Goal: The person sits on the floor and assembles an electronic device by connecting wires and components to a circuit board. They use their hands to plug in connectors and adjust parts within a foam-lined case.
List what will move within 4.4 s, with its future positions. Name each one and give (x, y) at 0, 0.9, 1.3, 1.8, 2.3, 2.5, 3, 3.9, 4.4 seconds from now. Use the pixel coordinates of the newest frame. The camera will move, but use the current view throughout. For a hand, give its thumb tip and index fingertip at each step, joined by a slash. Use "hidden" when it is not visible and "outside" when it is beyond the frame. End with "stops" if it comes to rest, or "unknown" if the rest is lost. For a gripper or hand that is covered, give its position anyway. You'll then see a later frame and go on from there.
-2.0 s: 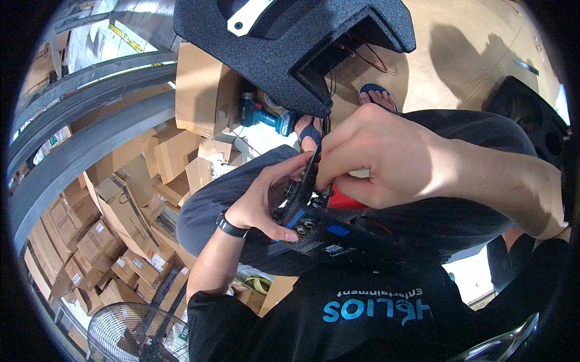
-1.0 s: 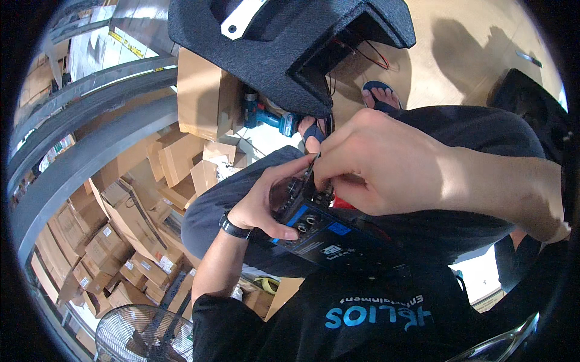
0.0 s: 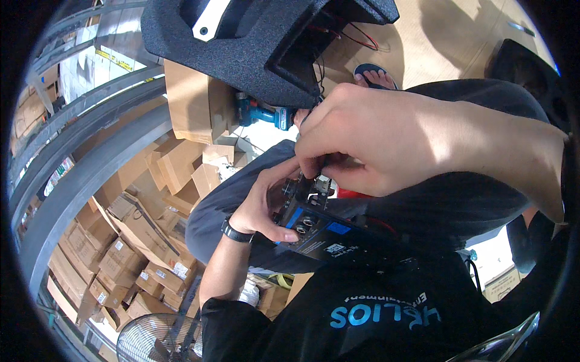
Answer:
left hand: (294, 241)/(311, 159) (297, 240)/(313, 169) (297, 242)/(314, 170) (295, 242)/(307, 155) (295, 241)/(311, 166) (295, 239)/(311, 168) (295, 240)/(310, 174) (291, 242)/(311, 167) (295, 244)/(315, 163)
right hand: (335, 164)/(322, 169) (337, 173)/(327, 178) (339, 173)/(326, 178) (339, 177)/(333, 184) (334, 169)/(326, 179) (334, 168)/(327, 179) (334, 171)/(325, 177) (328, 164)/(320, 174) (333, 178)/(322, 180)

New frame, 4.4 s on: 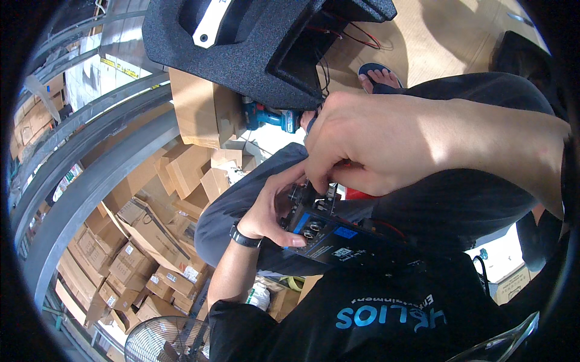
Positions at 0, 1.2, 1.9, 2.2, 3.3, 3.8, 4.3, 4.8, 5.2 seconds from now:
right hand: (337, 179)/(327, 182) (341, 180)/(330, 186) (343, 185)/(332, 192) (344, 183)/(332, 190) (338, 178)/(328, 185) (340, 183)/(333, 187) stops

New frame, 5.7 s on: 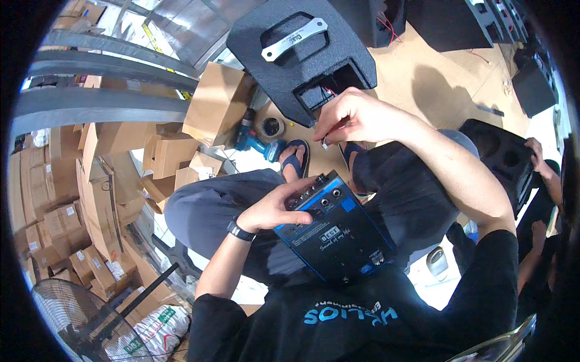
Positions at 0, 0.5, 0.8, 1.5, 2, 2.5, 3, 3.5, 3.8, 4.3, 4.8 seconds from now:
black amplifier panel with circuit board: (333, 231) (315, 236) (316, 238) (317, 240) (313, 241) (280, 187) (312, 161) (306, 158) (305, 156) (302, 148) (298, 150)
black cable with white plug: (326, 141) (313, 116) (323, 91) (324, 85) (319, 96) (317, 114) (310, 141) (306, 143) (305, 144) stops
left hand: (311, 221)/(312, 178) (293, 223)/(306, 177) (280, 217)/(305, 164) (271, 214)/(302, 173) (268, 211)/(299, 174) (270, 181)/(258, 131) (315, 164)/(293, 131) (312, 156)/(292, 129) (314, 155)/(292, 128) (314, 153)/(290, 124) (309, 155)/(289, 126)
right hand: (328, 144)/(317, 139) (323, 130)/(307, 107) (322, 95)/(319, 88) (325, 78)/(318, 76) (322, 102)/(325, 100) (315, 111)/(307, 111) (309, 145)/(309, 143) (306, 147)/(306, 140) stops

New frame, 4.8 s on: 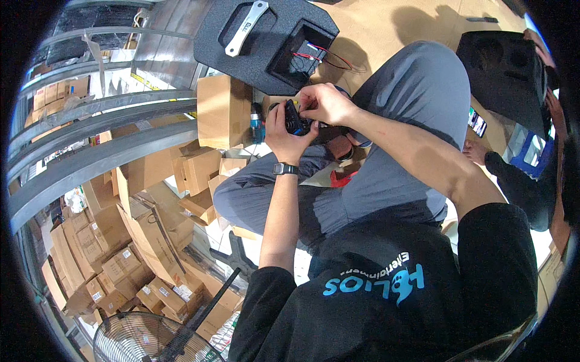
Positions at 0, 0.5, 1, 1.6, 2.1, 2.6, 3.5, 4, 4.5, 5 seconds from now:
black amplifier panel with circuit board: (302, 122) (302, 126) (304, 126) (306, 143) (341, 145) (348, 130) (360, 126) (343, 103) (315, 113) (305, 198)
black cable with white plug: (301, 111) (303, 111) (301, 114) (309, 124) (342, 123) (378, 118) (382, 108) (357, 82) (332, 74) (283, 59)
left hand: (314, 123)/(285, 104) (312, 125)/(284, 106) (314, 126)/(287, 101) (322, 153)/(293, 117) (363, 157)/(333, 132) (378, 154)/(371, 125) (372, 141)/(359, 118) (355, 124)/(324, 90) (324, 132)/(289, 99) (258, 217)/(241, 148)
right hand: (304, 116)/(306, 108) (302, 117)/(302, 110) (304, 119)/(302, 112) (316, 133)/(311, 125) (356, 136)/(351, 132) (391, 131)/(384, 129) (387, 112)/(384, 110) (363, 93)/(363, 93) (336, 76)/(333, 73) (283, 62)/(277, 56)

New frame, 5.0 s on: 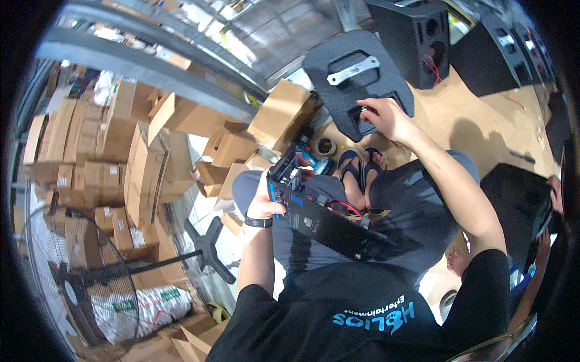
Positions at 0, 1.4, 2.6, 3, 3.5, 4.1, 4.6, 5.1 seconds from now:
black amplifier panel with circuit board: (326, 219) (371, 232) (363, 224) (359, 227) (358, 230) (359, 233) (358, 236) (358, 241)
black cable with white plug: (364, 110) (364, 159) (355, 150) (350, 164) (354, 169) (356, 172) (356, 170) (358, 175)
left hand: (285, 211)/(298, 154) (348, 199)/(372, 177) (337, 197)/(361, 171) (329, 197)/(360, 178) (332, 190)/(361, 180) (336, 193)/(362, 182) (337, 204)/(361, 182) (340, 197)/(364, 186)
right hand: (363, 113)/(361, 106) (367, 161)/(358, 156) (356, 146)/(353, 145) (355, 159)/(353, 156) (357, 165)/(356, 164) (358, 167)/(357, 170) (358, 166)/(356, 167) (363, 171)/(361, 170)

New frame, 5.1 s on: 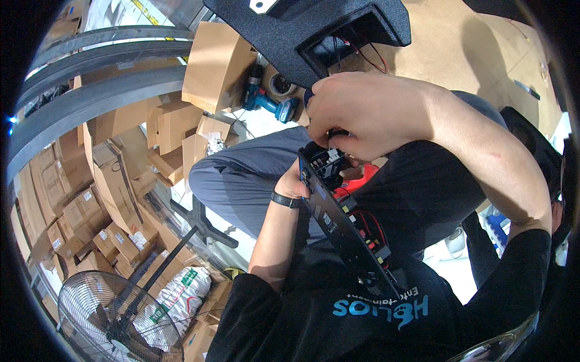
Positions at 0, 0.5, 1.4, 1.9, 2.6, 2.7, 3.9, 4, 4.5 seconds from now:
black amplifier panel with circuit board: (347, 218) (346, 220) (350, 228) (352, 230) (343, 221) (344, 221) (338, 220) (340, 216) (362, 214)
black cable with white plug: (332, 151) (331, 153) (338, 165) (341, 169) (325, 149) (323, 148) (292, 91) (297, 64) (326, 3)
left hand: (313, 172)/(343, 135) (310, 174)/(342, 135) (312, 199)/(344, 145) (315, 205)/(342, 156) (330, 180)/(330, 143) (330, 177)/(329, 144) (313, 153)/(319, 141) (299, 147)/(324, 141) (301, 149)/(354, 141)
right hand: (337, 145)/(334, 141) (336, 147)/(333, 144) (341, 157)/(341, 153) (346, 159)/(346, 158) (335, 143)/(334, 138) (332, 145)/(333, 139) (309, 103)/(294, 103) (302, 69)/(297, 81) outside/(324, 11)

